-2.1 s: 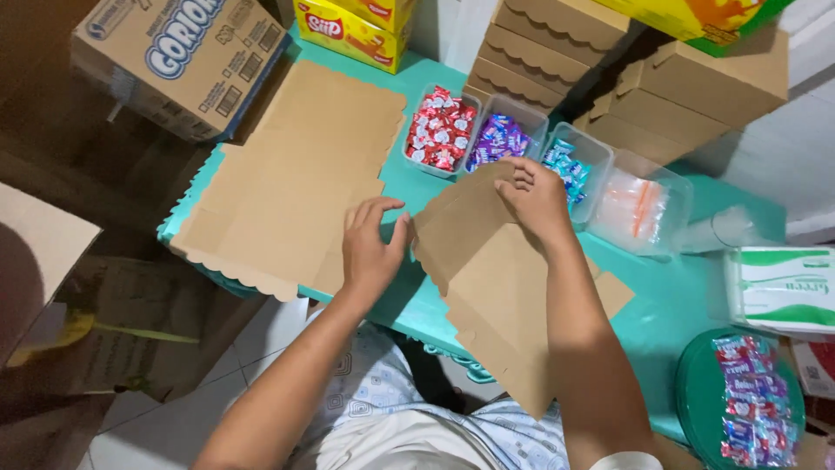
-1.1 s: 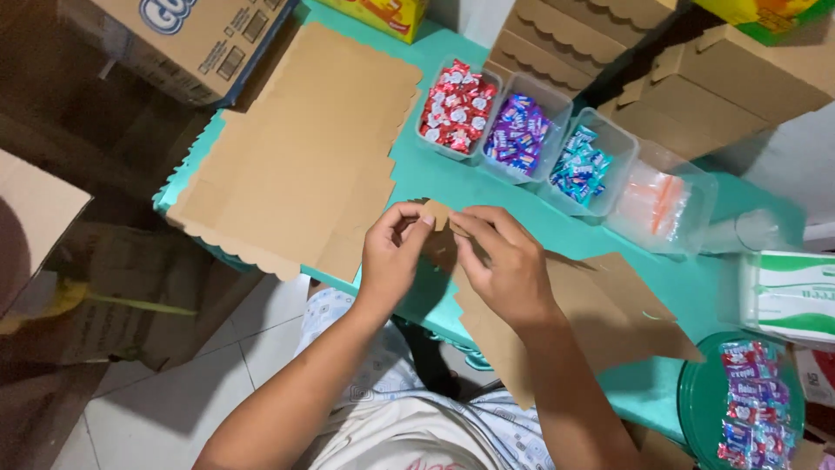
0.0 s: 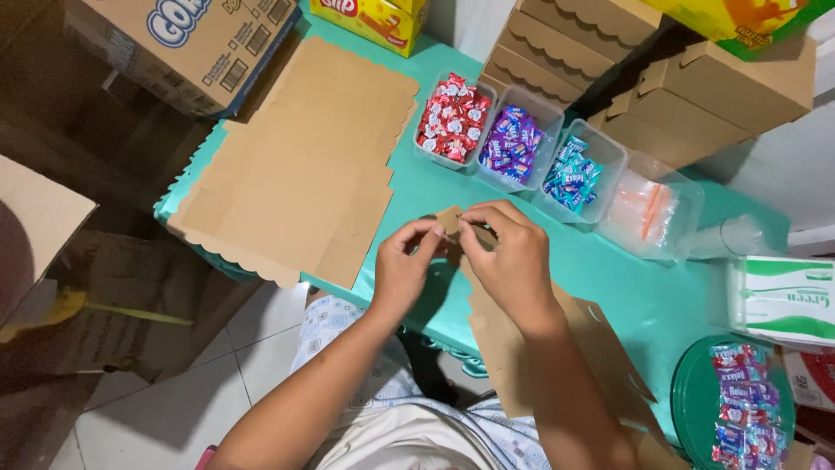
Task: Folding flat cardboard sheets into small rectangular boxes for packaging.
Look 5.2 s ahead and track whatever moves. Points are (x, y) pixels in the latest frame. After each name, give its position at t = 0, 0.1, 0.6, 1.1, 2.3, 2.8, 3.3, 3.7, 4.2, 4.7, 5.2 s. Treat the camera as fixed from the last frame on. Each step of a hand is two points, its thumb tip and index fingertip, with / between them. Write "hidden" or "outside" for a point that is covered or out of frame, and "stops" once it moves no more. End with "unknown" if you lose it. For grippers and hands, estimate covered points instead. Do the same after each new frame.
brown cardboard folding box with scalloped edges: (532, 320) (532, 321) (533, 328) (532, 329) (517, 321) (523, 321) (517, 320) (505, 304) (530, 285) (525, 285) (540, 274)
left hand: (439, 231)/(443, 231) (439, 235)/(443, 233) (441, 233)/(444, 232) (441, 235)/(444, 234) (442, 228)/(440, 230) (441, 223)/(446, 228) (438, 223)/(442, 229) (429, 210)/(437, 220) (516, 285)/(518, 279) (503, 288)/(506, 278) (529, 265)/(523, 254)
right hand: (465, 223)/(464, 222) (462, 226)/(461, 225) (456, 228)/(452, 227) (457, 233)/(455, 228) (455, 254)/(454, 236) (456, 247)/(460, 236) (459, 256)/(462, 235) (561, 339)/(571, 276) (583, 293)/(588, 269) (587, 276)/(605, 260) (619, 286)/(621, 276)

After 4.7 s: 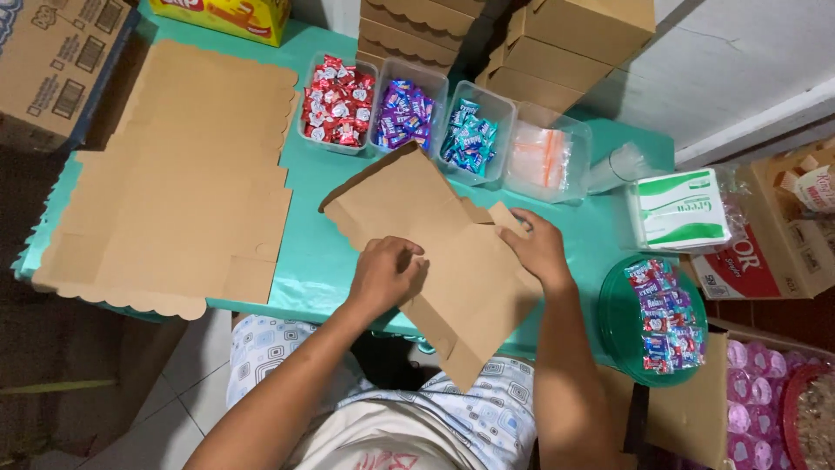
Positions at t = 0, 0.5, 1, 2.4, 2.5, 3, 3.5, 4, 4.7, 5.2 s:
brown cardboard folding box with scalloped edges: (441, 256) (442, 244) (434, 245) (432, 265) (429, 265) (429, 267) (428, 268) (426, 269) (423, 265) (424, 260)
left hand: (416, 265)/(418, 255) (430, 237)/(424, 227) (432, 209)/(427, 226) (421, 267)/(411, 305) (424, 267)/(413, 303) (427, 275)/(422, 295) (426, 280)/(429, 285) (425, 280)/(427, 286) (426, 274)/(426, 289) (428, 263)/(422, 269)
right hand: (499, 233)/(513, 214) (515, 238)/(515, 227) (506, 255)/(495, 246) (458, 250)/(458, 253) (459, 253)/(457, 255) (455, 258)/(454, 257) (443, 264)/(444, 268) (442, 266)/(442, 270) (434, 264)/(434, 266) (433, 285)/(433, 269)

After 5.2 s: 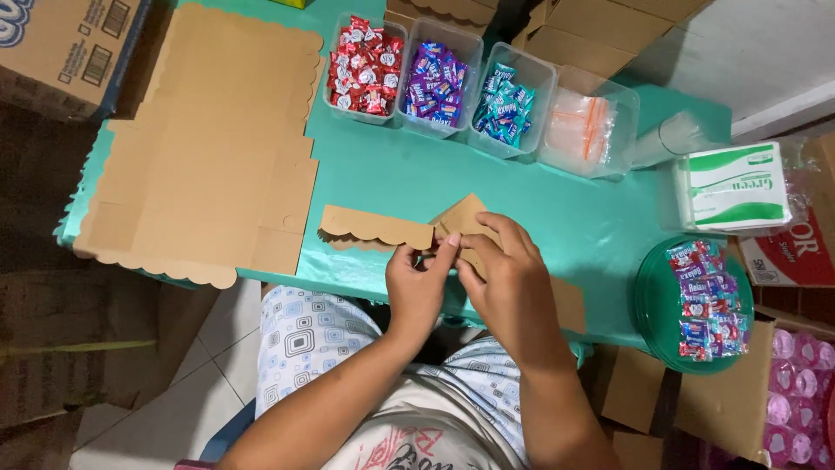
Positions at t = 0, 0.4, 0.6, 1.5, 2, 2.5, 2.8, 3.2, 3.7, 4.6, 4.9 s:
brown cardboard folding box with scalloped edges: (451, 235) (450, 233) (450, 230) (433, 206) (434, 197) (432, 197) (433, 196) (430, 198) (438, 187) stops
left hand: (455, 239)/(449, 244) (450, 227)/(449, 240) (449, 229)/(446, 228) (426, 186)/(427, 198) (474, 277)/(464, 237) (504, 302)/(501, 295) (511, 304)/(507, 302) (484, 274)/(491, 275) (464, 229)/(470, 232) stops
right hand: (460, 262)/(461, 245) (458, 264)/(462, 240) (457, 266)/(463, 241) (497, 301)/(499, 249) (482, 270)/(500, 239) (467, 248)/(488, 229) (468, 242)/(487, 234) (485, 231)/(489, 237) (508, 214)/(504, 227) (500, 233)/(498, 236) (500, 230)/(498, 234)

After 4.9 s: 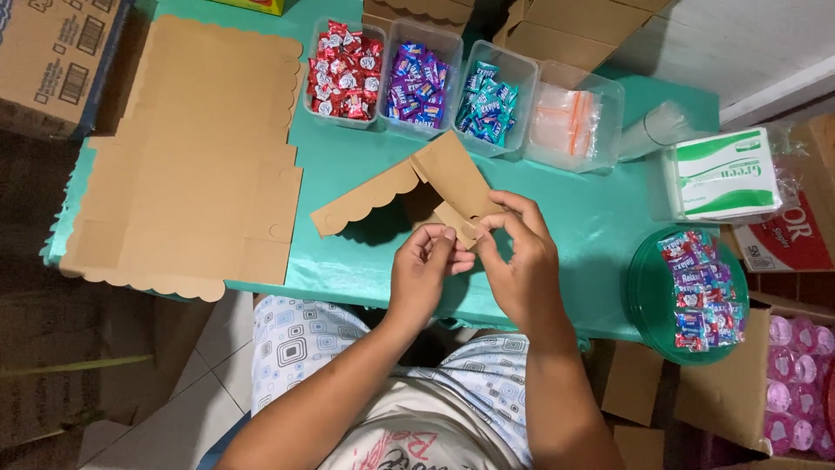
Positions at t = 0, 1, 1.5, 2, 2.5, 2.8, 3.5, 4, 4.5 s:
left hand: (449, 234)/(457, 236) (446, 230)/(454, 234) (445, 228)/(453, 233) (451, 236)/(453, 238) (454, 232)/(454, 236) (452, 235)/(453, 242) (442, 235)/(447, 252) (441, 229)/(446, 246) (455, 233)/(465, 240)
right hand: (484, 229)/(481, 233) (471, 237)/(471, 231) (469, 237)/(465, 234) (446, 252)/(457, 244) (452, 242)/(460, 244) (450, 245)/(464, 237) (444, 255)/(456, 242) (444, 254)/(460, 243) (457, 249)/(475, 238)

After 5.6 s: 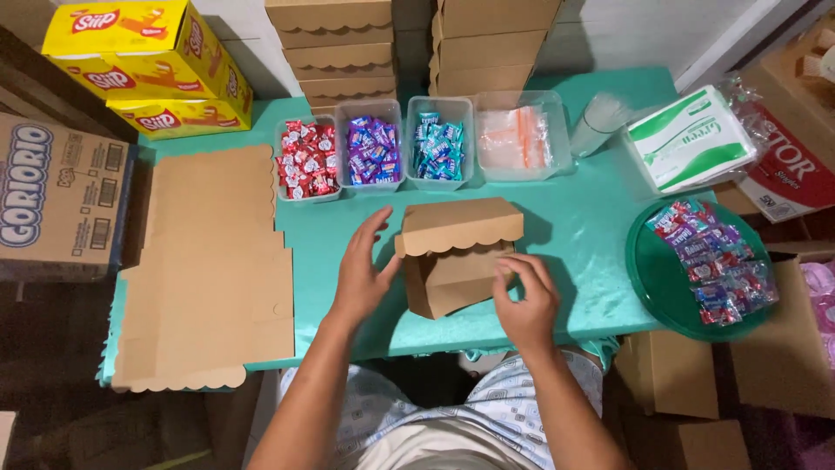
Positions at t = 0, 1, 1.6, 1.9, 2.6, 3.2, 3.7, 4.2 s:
brown cardboard folding box with scalloped edges: (459, 256) (387, 253) (393, 250) (433, 266) (538, 235) (546, 225) (531, 227) (517, 228)
left hand: (398, 256)/(388, 208) (418, 286)/(416, 246) (387, 267)/(394, 262) (416, 260)/(422, 257) (528, 231)/(535, 228) (529, 211)/(532, 210) (513, 214)/(516, 215) (492, 221)/(493, 220)
right hand: (499, 268)/(496, 261) (505, 318)/(465, 232) (456, 247)/(450, 243) (481, 248)/(477, 244) (574, 232)/(571, 227) (554, 216)/(548, 218) (535, 219)/(531, 226) (510, 225)/(507, 234)

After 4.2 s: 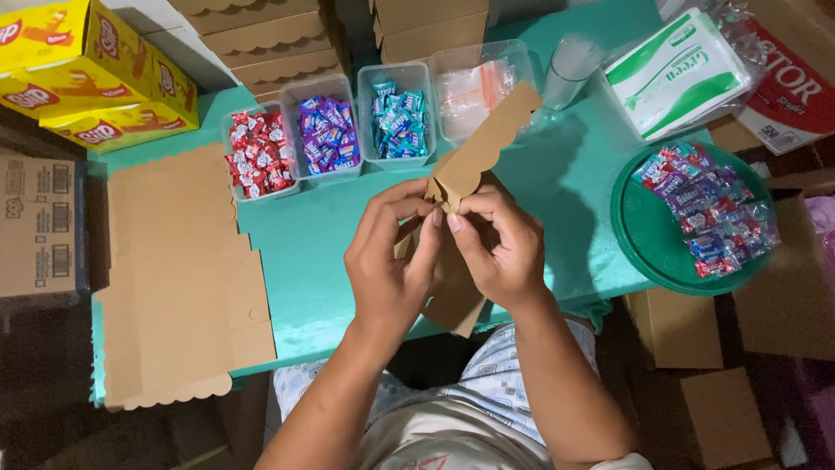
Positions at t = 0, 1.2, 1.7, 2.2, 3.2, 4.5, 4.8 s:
brown cardboard folding box with scalloped edges: (463, 215) (415, 229) (385, 235) (385, 233) (392, 235) (399, 251) (385, 260)
left hand: (433, 211)/(433, 210) (356, 250)/(353, 252) (327, 248)/(327, 252) (332, 245)/(331, 248) (348, 257)/(335, 213) (339, 256)/(341, 229) (344, 253)/(340, 230)
right hand: (456, 212)/(454, 222) (389, 232)/(371, 228) (354, 236)/(350, 238) (353, 237)/(355, 238) (372, 242)/(370, 237) (381, 257)/(383, 250) (362, 258)/(370, 261)

